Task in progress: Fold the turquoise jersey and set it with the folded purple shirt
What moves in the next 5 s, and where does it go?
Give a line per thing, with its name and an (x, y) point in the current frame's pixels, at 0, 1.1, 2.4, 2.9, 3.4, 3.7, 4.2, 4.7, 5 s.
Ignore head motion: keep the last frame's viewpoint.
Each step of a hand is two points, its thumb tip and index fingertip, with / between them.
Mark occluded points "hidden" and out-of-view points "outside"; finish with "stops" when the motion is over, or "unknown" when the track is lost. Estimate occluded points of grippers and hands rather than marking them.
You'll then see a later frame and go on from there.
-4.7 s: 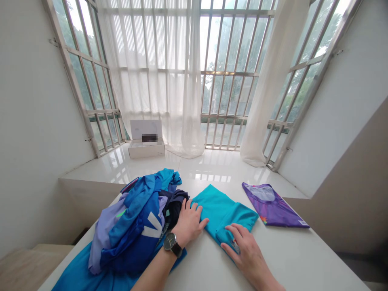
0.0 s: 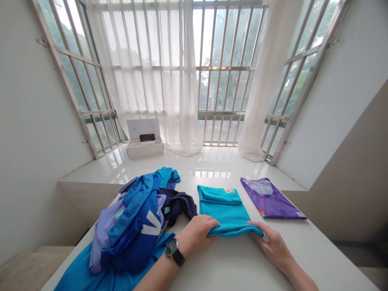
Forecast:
left hand: (215, 235)/(219, 231) (214, 217)/(209, 221) (209, 213)/(202, 217) (223, 232)/(223, 231) (205, 213)/(208, 210) (218, 227)/(214, 208) (219, 224)/(218, 210) (223, 238)/(221, 214) (223, 236)/(221, 215)
right hand: (251, 232)/(247, 224) (249, 223)/(248, 220) (248, 221)/(251, 222) (247, 220)/(240, 217) (228, 238)/(224, 233) (225, 222)/(220, 219) (223, 234)/(223, 213) (228, 234)/(220, 223) (229, 233)/(220, 225)

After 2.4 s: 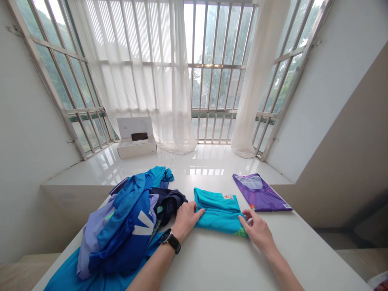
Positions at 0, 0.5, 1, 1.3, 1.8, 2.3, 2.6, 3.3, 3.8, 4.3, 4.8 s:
turquoise jersey: (218, 213) (218, 211) (213, 209) stops
left hand: (202, 210)/(196, 214) (215, 228)/(216, 227) (198, 210)/(201, 207) (211, 223)/(207, 205) (212, 221)/(211, 206) (215, 234)/(214, 210) (215, 231)/(214, 211) (214, 232)/(213, 211) (207, 229)/(209, 208) (206, 224)/(210, 209) (209, 225)/(214, 211)
right hand: (239, 216)/(242, 217) (239, 215)/(232, 212) (220, 233)/(217, 229) (217, 218)/(213, 216) (215, 229)/(216, 209) (220, 229)/(213, 219) (221, 229)/(212, 221) stops

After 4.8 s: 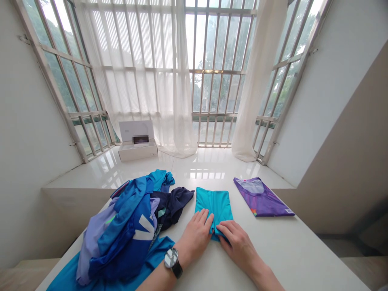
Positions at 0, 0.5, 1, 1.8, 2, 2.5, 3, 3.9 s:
turquoise jersey: (214, 213) (214, 213) (214, 213) (216, 217) (218, 224) (218, 227) stops
left hand: (210, 230)/(215, 215) (213, 233)/(216, 217) (214, 234)/(216, 217) (211, 226)/(214, 225) (208, 231)/(212, 226) (203, 224)/(209, 223) (199, 217)/(197, 217) (200, 217)/(195, 221)
right hand: (223, 233)/(215, 228) (224, 233)/(218, 232) (226, 233)/(216, 233) (211, 240)/(212, 241) (213, 237)/(210, 240) (227, 221)/(226, 222) (233, 221)/(237, 230) (234, 227)/(237, 229)

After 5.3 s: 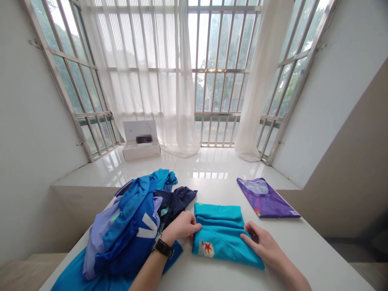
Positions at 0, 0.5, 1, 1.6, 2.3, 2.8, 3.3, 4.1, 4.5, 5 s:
left hand: (201, 226)/(193, 234) (198, 225)/(196, 218) (200, 228)/(204, 212) (199, 228)/(204, 211) (199, 229)/(205, 214) (199, 228)/(205, 214) (199, 227)/(205, 218) (203, 225)/(203, 221) (205, 225)/(209, 228) (205, 219)/(208, 223)
right hand: (241, 233)/(247, 237) (240, 227)/(246, 233) (247, 231)/(228, 214) (242, 232)/(232, 217) (242, 232)/(236, 216) (242, 231)/(235, 216) (242, 230)/(236, 220) (240, 225)/(237, 221) (238, 226)/(233, 223) (236, 219)/(232, 222)

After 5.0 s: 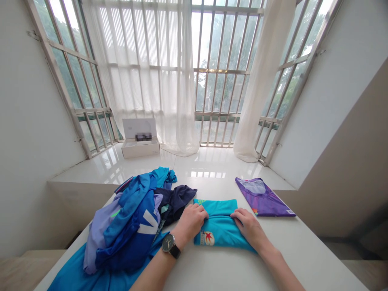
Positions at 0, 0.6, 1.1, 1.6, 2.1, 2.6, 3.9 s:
left hand: (204, 216)/(207, 221) (213, 224)/(209, 221) (214, 225)/(211, 223) (214, 225)/(213, 222) (213, 226)/(211, 221) (211, 225)/(207, 222) (217, 223)/(212, 217)
right hand: (234, 217)/(230, 220) (232, 214)/(230, 210) (231, 214)/(228, 213) (231, 213)/(228, 214) (235, 215)/(231, 216) (235, 216)/(232, 217) (235, 217)/(234, 220)

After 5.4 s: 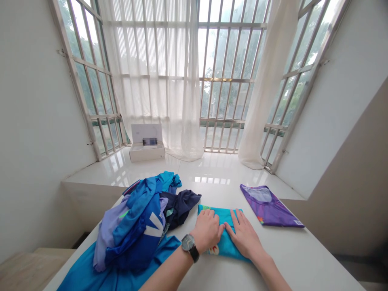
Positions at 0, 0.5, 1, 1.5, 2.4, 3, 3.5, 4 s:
turquoise jersey: (224, 231) (224, 231) (224, 232) (224, 232) (224, 252) (227, 269) (235, 266) (216, 255)
left hand: (225, 227)/(220, 218) (226, 228)/(219, 211) (225, 226)/(213, 209) (223, 226)/(218, 212) (246, 286)/(233, 238) (232, 284)/(236, 267) (234, 273)/(244, 264) unknown
right hand: (226, 224)/(232, 211) (226, 225)/(233, 212) (226, 225)/(234, 212) (226, 224)/(234, 212) (234, 241)/(237, 226) (271, 260)/(261, 248) unknown

